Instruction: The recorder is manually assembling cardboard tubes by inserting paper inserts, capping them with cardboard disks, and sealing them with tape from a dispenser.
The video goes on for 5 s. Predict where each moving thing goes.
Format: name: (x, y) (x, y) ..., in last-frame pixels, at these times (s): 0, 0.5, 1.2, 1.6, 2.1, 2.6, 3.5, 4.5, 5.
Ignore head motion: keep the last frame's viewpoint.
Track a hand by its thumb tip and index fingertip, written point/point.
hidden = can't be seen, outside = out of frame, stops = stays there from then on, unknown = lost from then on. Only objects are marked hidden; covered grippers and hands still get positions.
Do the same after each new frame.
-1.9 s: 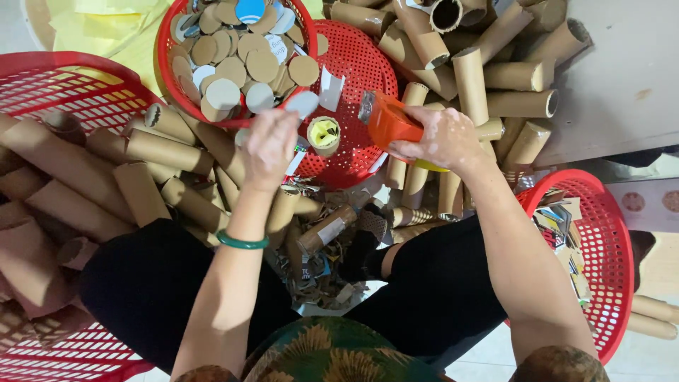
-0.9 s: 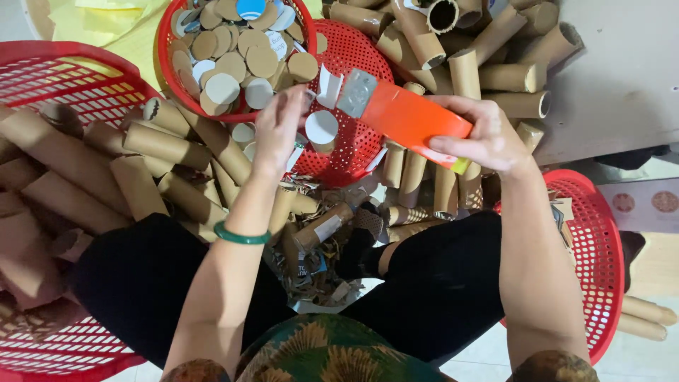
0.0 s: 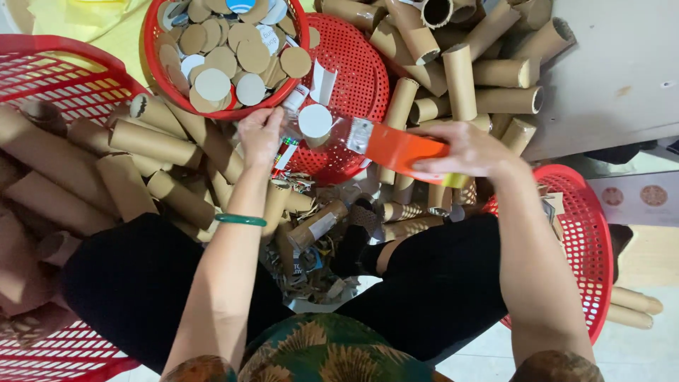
orange tape dispenser: (405, 152) (386, 145) (421, 119) (418, 128) (424, 128) (397, 138) (402, 136) (416, 95) (397, 74)
white cardboard disk: (315, 120) (318, 120) (322, 120) (324, 122) (330, 120) (332, 118) (334, 114) (328, 106) (289, 100)
brown cardboard tube with yellow insert: (317, 135) (319, 131) (324, 136) (324, 134) (328, 138) (328, 138) (333, 127) (332, 115) (308, 120)
left hand: (281, 109)/(282, 111) (322, 118)/(301, 97) (329, 141)/(313, 103) (328, 143)/(319, 102) (328, 148)/(305, 91) (311, 100)/(319, 97) (324, 111)/(315, 95) (345, 116)/(317, 91) (321, 127)/(293, 99)
right hand: (419, 168)/(411, 133) (392, 162)/(391, 134) (409, 153)/(425, 106) (408, 157)/(420, 111) (427, 149)/(425, 109) (421, 162)/(404, 119) (405, 153)/(406, 125) (381, 138)/(400, 94) (360, 111)/(379, 68)

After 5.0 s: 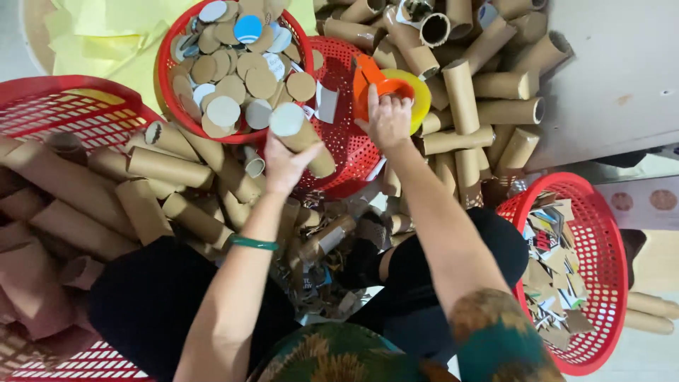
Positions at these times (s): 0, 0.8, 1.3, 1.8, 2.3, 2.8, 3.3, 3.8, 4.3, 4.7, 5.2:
orange tape dispenser: (388, 91) (373, 101) stops
brown cardboard tube with yellow insert: (303, 141) (319, 152) (312, 136) (312, 136) (312, 136) (312, 136) (312, 136) (312, 136) (312, 136) (306, 126) (312, 125)
white shipping label: (326, 103) (343, 86) (338, 147) (325, 158) (345, 153) (338, 159) (302, 135) (348, 138) (329, 143) stops
white label backing paper: hidden hidden hidden hidden hidden hidden (374, 164) (338, 229) stops
left hand: (318, 143)/(291, 118) (325, 146)/(306, 125) (346, 143)/(344, 132) (329, 145)/(333, 142) (334, 148)/(329, 142) (334, 153)/(332, 150) (274, 140)/(276, 139) (288, 133)/(292, 127) (304, 149)/(303, 139) (330, 167)/(317, 140) (327, 168)/(311, 132)
right hand: (357, 125)/(372, 84) (349, 100)/(350, 95) (355, 139)/(356, 139) (351, 154)/(351, 150) (349, 149)/(349, 151) (344, 153)/(345, 146) (398, 148)/(416, 134) (363, 129)/(365, 117) (348, 139)/(346, 127) (353, 141)/(351, 130) (351, 142)/(352, 130)

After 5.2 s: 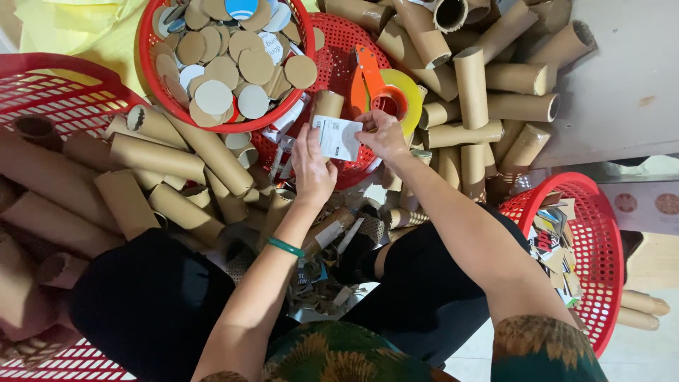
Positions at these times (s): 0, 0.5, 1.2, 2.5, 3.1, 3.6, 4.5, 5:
brown cardboard tube with yellow insert: (324, 128) (354, 154) (359, 181) (361, 194) (357, 207) stops
white shipping label: (337, 138) (345, 142) (355, 164) (372, 190) (366, 194) (362, 198) stops
brown cardboard tube: (470, 87) (470, 87) (470, 87) (470, 87) (474, 76) (454, 79) (327, 147) (327, 147)
shiny red emblem sticker pack: (282, 158) (282, 158) (282, 158) (282, 158) (282, 158) (288, 153) (297, 158) (316, 156)
white shipping label: hidden hidden hidden hidden hidden hidden (292, 146) (313, 137)
left hand: (331, 163)/(316, 125) (333, 160)/(337, 138) (386, 178)/(364, 165) (364, 195)/(358, 174) (346, 210)/(348, 190) (303, 167)/(303, 165) (304, 162)/(294, 157) (316, 144)/(316, 132)
right hand: (357, 136)/(359, 123) (355, 130)/(358, 100) (346, 126)/(349, 118) (360, 132)/(363, 146) (459, 92)/(492, 72) (446, 104)/(475, 87) (346, 135)/(355, 123) (322, 160)/(323, 150)

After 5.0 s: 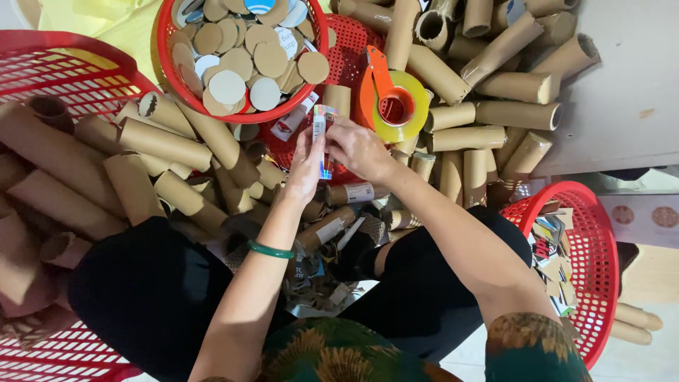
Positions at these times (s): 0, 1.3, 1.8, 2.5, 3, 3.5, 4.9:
shiny red emblem sticker pack: (323, 142) (316, 137) (271, 46) (267, 62) stops
white shipping label: (319, 127) (335, 111) (351, 102) (322, 127) (323, 127) (323, 127) (274, 101)
left hand: (321, 135)/(322, 124) (332, 155)/(299, 124) (291, 78)/(258, 39) (335, 126)/(329, 111) (335, 132)/(330, 113) (338, 133)/(331, 114) (253, 91)/(254, 90)
right hand: (327, 149)/(329, 139) (345, 122)/(350, 117) (367, 98)/(359, 101) (349, 128)/(349, 131) (354, 131)/(351, 135) (352, 135)/(350, 137) (412, 135)/(417, 121)

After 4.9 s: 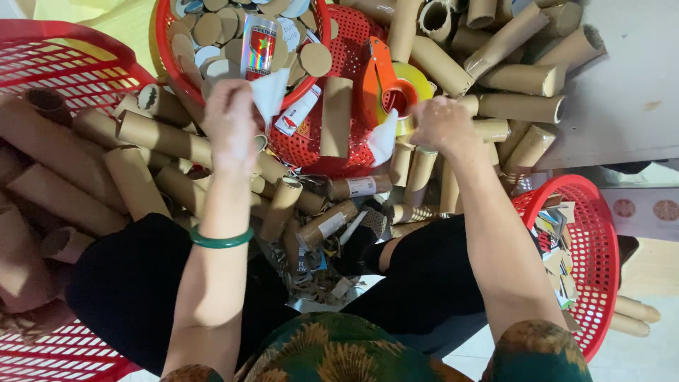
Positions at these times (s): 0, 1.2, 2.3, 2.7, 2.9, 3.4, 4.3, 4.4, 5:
brown cardboard tube: (336, 118) (337, 111) (348, 127) (343, 122) (324, 126) stops
shiny red emblem sticker pack: (259, 50) (259, 50) (259, 50) (249, 47) (247, 44) (225, 78) (116, 35) (110, 40) (134, 83)
white shipping label: (268, 95) (351, 122) (336, 132) (330, 123) hidden hidden hidden hidden hidden
white label backing paper: (383, 138) (371, 167) (371, 167) (371, 167) (371, 167) hidden hidden hidden hidden
yellow paper sheet: hidden hidden hidden hidden hidden hidden outside outside (268, 74)
left hand: (246, 86)/(248, 85) (344, 149)/(328, 112) (327, 117)/(317, 108) (267, 80)/(229, 39) (266, 74)/(227, 34) (232, 81)/(233, 67) (154, 62)/(160, 53) (142, 68)/(148, 55) (150, 91)/(145, 76)
right hand: (410, 131)/(415, 116) (363, 124)/(361, 118) (346, 122)/(360, 105) (343, 116)/(378, 82) (345, 120)/(372, 82) (336, 87)/(334, 67) outside (205, 1)/outside (344, 96)/(319, 60)

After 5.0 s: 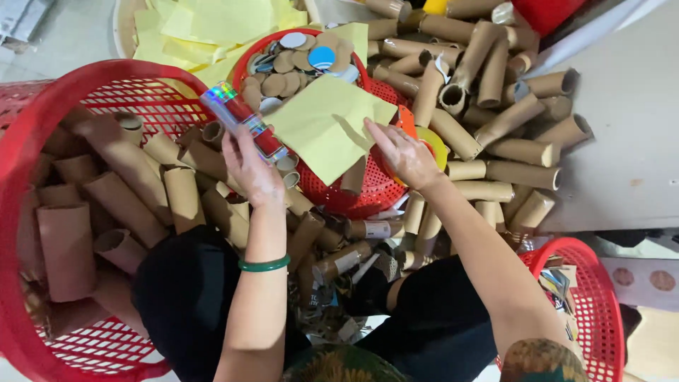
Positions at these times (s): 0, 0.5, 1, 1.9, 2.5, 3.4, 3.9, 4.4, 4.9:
shiny red emblem sticker pack: (244, 123) (341, 128) (344, 140) hidden hidden hidden hidden hidden hidden
yellow paper sheet: (329, 125) (346, 133) (352, 116) (325, 133) (324, 141) (322, 145) (318, 138) (328, 154) (311, 148)
left hand: (241, 129)/(237, 119) (340, 138)/(336, 122) (347, 145)/(343, 130) (322, 138)/(314, 126) (329, 136)/(326, 125) (306, 122)/(315, 118) (320, 126)/(312, 121) (299, 120)/(307, 128) (307, 127)/(314, 133)
right hand: (387, 147)/(372, 119) (388, 153)/(374, 130) (364, 160)/(358, 154) (350, 150)/(364, 127) (347, 167)/(344, 150) (359, 166)/(365, 160) (342, 187)/(350, 148) (369, 159)/(351, 155) (348, 164)/(349, 160)

